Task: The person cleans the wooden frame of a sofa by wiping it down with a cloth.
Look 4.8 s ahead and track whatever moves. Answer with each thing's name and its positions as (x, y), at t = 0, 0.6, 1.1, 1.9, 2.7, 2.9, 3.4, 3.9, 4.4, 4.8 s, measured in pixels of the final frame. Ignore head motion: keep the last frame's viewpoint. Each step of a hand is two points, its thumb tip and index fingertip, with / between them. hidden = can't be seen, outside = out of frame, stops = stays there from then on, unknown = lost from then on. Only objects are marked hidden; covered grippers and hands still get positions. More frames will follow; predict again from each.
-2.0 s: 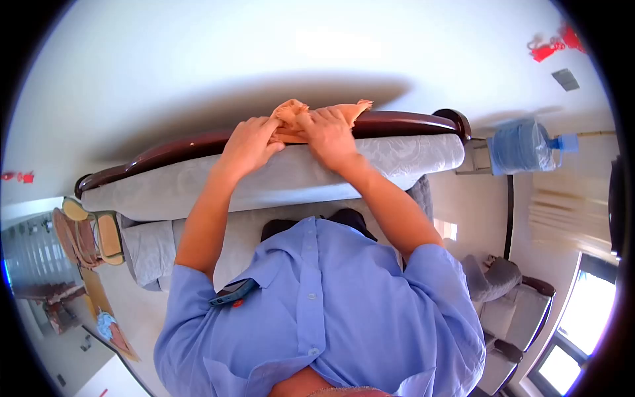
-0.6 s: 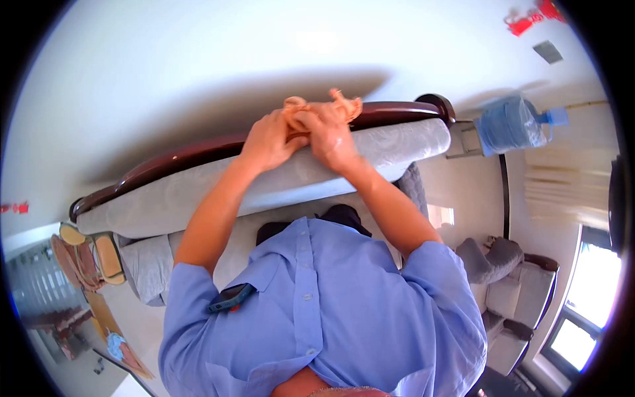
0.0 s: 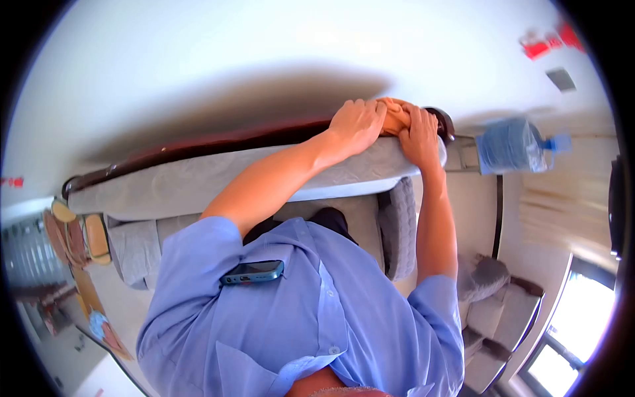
orange cloth: (395, 115) (169, 142) (142, 153) (410, 116) (279, 120) (344, 118) (392, 116) (177, 143) (129, 162) (259, 129)
left hand: (379, 126)/(375, 107) (156, 151)/(151, 134) (137, 161)/(133, 145) (402, 125)/(401, 101) (277, 134)/(273, 122) (338, 125)/(330, 112) (369, 121)/(368, 112) (166, 152)/(159, 132) (129, 167)/(124, 154) (254, 145)/(248, 123)
right hand: (408, 125)/(405, 104) (191, 146)/(175, 131) (156, 155)/(144, 140) (419, 123)/(417, 108) (280, 133)/(280, 103) (343, 125)/(342, 96) (390, 126)/(394, 100) (196, 145)/(182, 127) (137, 160)/(125, 150) (278, 131)/(259, 114)

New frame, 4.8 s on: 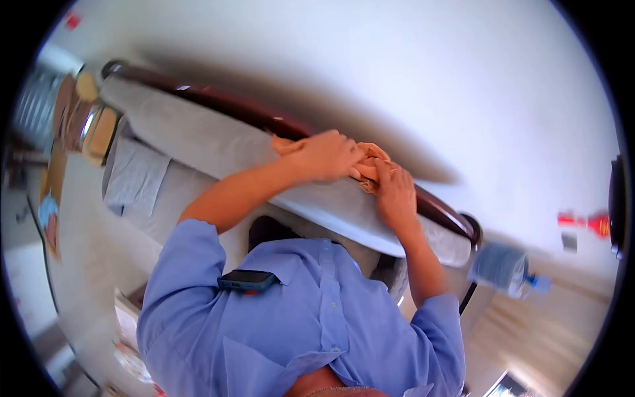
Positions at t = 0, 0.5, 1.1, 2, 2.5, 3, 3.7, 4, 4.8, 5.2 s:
orange cloth: (366, 164) (458, 217) (392, 179) (413, 180) (433, 197) (454, 203) (440, 195) (462, 216) (258, 107) (210, 92)
left hand: (352, 172)/(357, 150) (450, 220)/(451, 206) (384, 183)/(385, 164) (404, 188)/(406, 174) (427, 204)/(429, 190) (447, 209)/(449, 202) (428, 202)/(437, 190) (452, 218)/(458, 211) (251, 113)/(251, 92) (208, 97)/(208, 78)
right hand: (382, 177)/(379, 154) (462, 223)/(465, 210) (408, 183)/(414, 176) (422, 181)/(421, 177) (444, 197)/(443, 195) (453, 209)/(454, 200) (447, 199)/(446, 194) (465, 213)/(462, 212) (264, 115)/(266, 93) (226, 98)/(220, 79)

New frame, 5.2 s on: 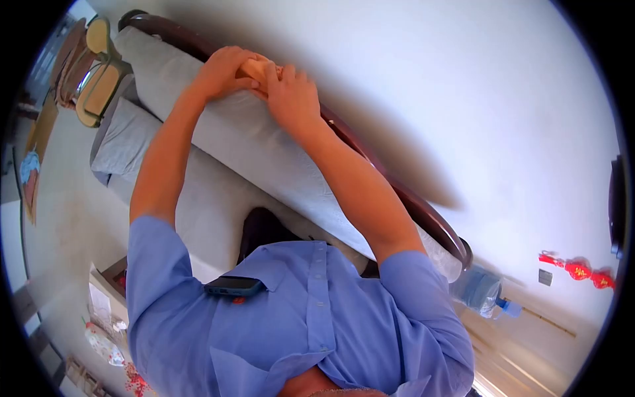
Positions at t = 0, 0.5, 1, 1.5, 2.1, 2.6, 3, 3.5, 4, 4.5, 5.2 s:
orange cloth: (258, 72) (425, 206) (456, 242) (398, 181) (465, 247) (425, 201) (417, 193) (464, 242) (414, 195) (293, 95) (424, 207)
left hand: (253, 76)/(258, 56) (415, 210)/(421, 193) (449, 238)/(454, 231) (384, 183)/(388, 171) (457, 246)/(459, 241) (414, 200)/(415, 193) (401, 195)/(406, 183) (456, 246)/(459, 241) (397, 186)/(408, 177) (275, 90)/(283, 69) (415, 211)/(419, 194)
right hand: (275, 84)/(275, 62) (436, 221)/(443, 203) (457, 247)/(464, 238) (399, 192)/(415, 175) (469, 250)/(470, 239) (432, 204)/(435, 195) (426, 199)/(430, 187) (468, 247)/(467, 240) (416, 204)/(425, 187) (308, 108)/(311, 83) (430, 218)/(440, 201)

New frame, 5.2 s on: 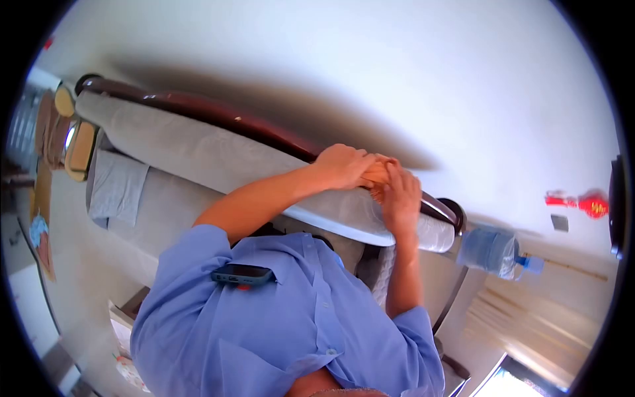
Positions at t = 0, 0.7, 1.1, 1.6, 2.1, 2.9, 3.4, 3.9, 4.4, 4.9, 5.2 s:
orange cloth: (376, 174) (340, 152) (395, 179) (443, 207) (356, 158) (430, 196) (352, 164) (452, 211) (420, 191) (384, 178) (441, 204)
left hand: (367, 181)/(367, 161) (329, 167)/(335, 144) (384, 185)/(386, 160) (433, 205)/(433, 197) (338, 165)/(348, 140) (421, 199)/(417, 187) (339, 167)/(347, 148) (445, 212)/(440, 204) (407, 187)/(406, 181) (359, 169)/(358, 160) (432, 206)/(430, 199)
right hand: (387, 185)/(391, 162) (338, 166)/(346, 144) (408, 183)/(408, 172) (446, 212)/(449, 203) (349, 171)/(343, 156) (434, 197)/(436, 185) (348, 167)/(357, 150) (455, 210)/(455, 204) (422, 194)/(424, 186) (376, 165)/(376, 167) (448, 195)/(444, 202)

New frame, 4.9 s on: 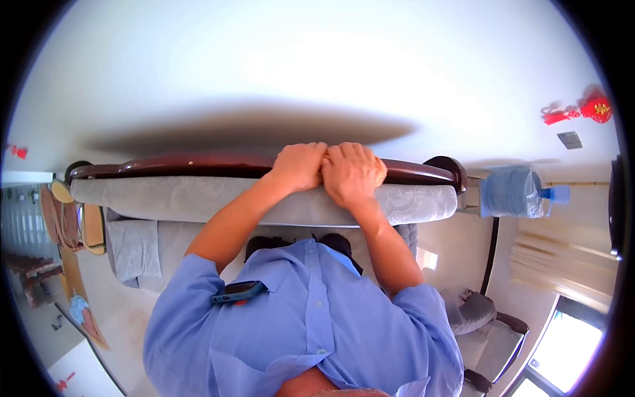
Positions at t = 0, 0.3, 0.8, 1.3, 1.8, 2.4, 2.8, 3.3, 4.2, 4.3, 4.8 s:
orange cloth: (347, 164) (427, 166) (448, 181) (352, 171) (463, 187) (320, 167) (207, 155) (169, 149) (419, 171) (437, 172) (409, 176)
left hand: (321, 164)/(318, 155) (418, 171)/(413, 165) (408, 171)/(399, 164) (296, 162)/(289, 155) (430, 179)/(421, 167) (306, 168)/(294, 155) (185, 164)/(172, 152) (140, 169)/(131, 161) (412, 176)/(405, 162) (429, 177)/(422, 166) (366, 160)/(365, 154)
right hand: (329, 155)/(331, 156) (432, 154)/(430, 162) (418, 149)/(418, 157) (297, 152)/(305, 157) (436, 160)/(436, 165) (308, 167)/(309, 148) (187, 168)/(183, 147) (139, 167)/(135, 156) (420, 172)/(422, 155) (436, 172)/(436, 159) (384, 160)/(383, 151)

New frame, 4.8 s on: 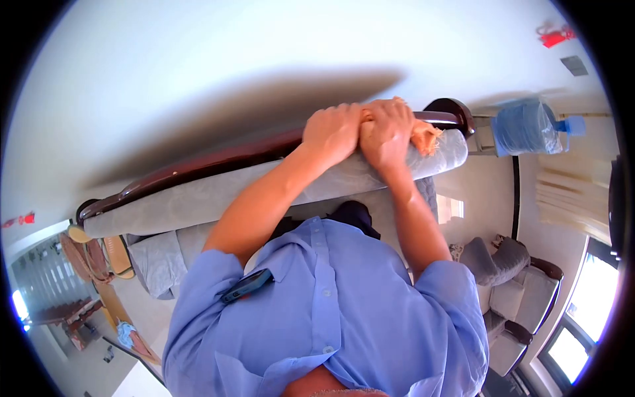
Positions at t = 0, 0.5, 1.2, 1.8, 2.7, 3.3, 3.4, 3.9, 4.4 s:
orange cloth: (405, 127) (366, 125) (428, 126) (384, 130) (315, 140) (154, 172) (154, 169) (280, 142) (424, 120)
left hand: (353, 121)/(351, 114) (331, 136)/(322, 121) (379, 119)/(375, 114) (347, 131)/(340, 116) (260, 150)/(251, 140) (144, 191)/(132, 185) (143, 191)/(131, 186) (281, 156)/(268, 133) (421, 124)/(416, 100)
right hand: (371, 115)/(368, 106) (348, 130)/(339, 112) (399, 121)/(395, 108) (357, 128)/(357, 109) (269, 149)/(259, 133) (144, 189)/(134, 176) (142, 187)/(132, 174) (284, 146)/(273, 126) (431, 105)/(428, 100)

